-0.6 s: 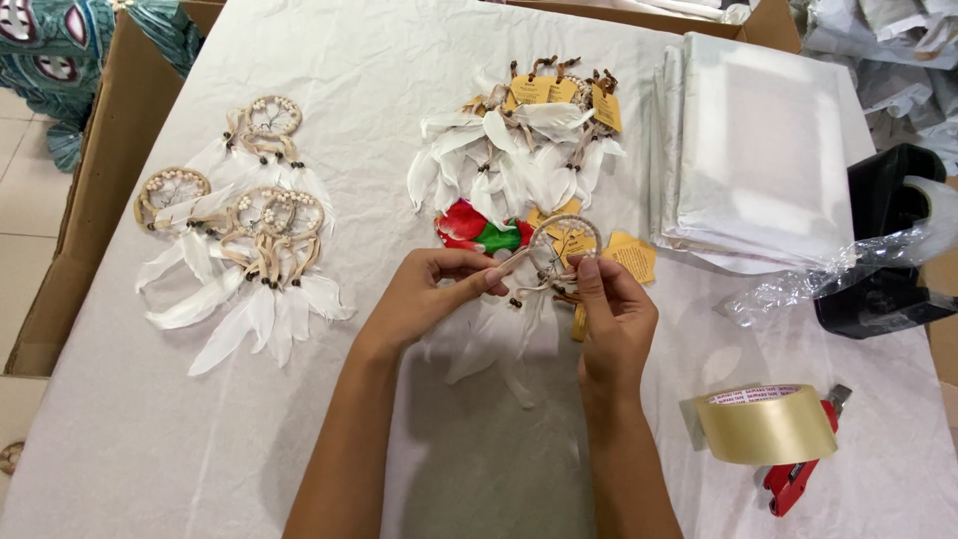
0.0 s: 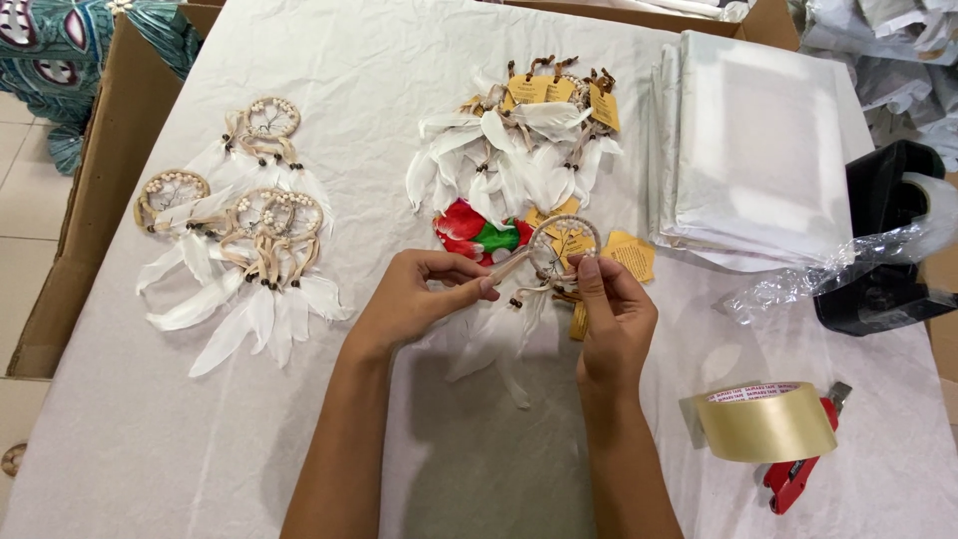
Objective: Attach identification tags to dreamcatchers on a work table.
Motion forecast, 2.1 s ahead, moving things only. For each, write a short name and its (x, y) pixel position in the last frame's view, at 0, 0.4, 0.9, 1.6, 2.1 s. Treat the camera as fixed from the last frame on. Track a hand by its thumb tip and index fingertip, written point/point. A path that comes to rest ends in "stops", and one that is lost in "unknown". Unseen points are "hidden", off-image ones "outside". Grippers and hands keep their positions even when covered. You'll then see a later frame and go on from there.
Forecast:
small beige dreamcatcher with white feathers: (548, 269) (525, 279) (506, 271) (498, 262) (485, 258)
left hand: (496, 292)/(496, 277) (501, 275)/(500, 226) (491, 263)/(487, 254) (480, 249)/(476, 244) (463, 235)/(465, 237)
right hand: (590, 261)/(578, 260) (556, 267)/(547, 270) (504, 293)/(494, 290) (517, 288)/(491, 310) (498, 294)/(473, 304)

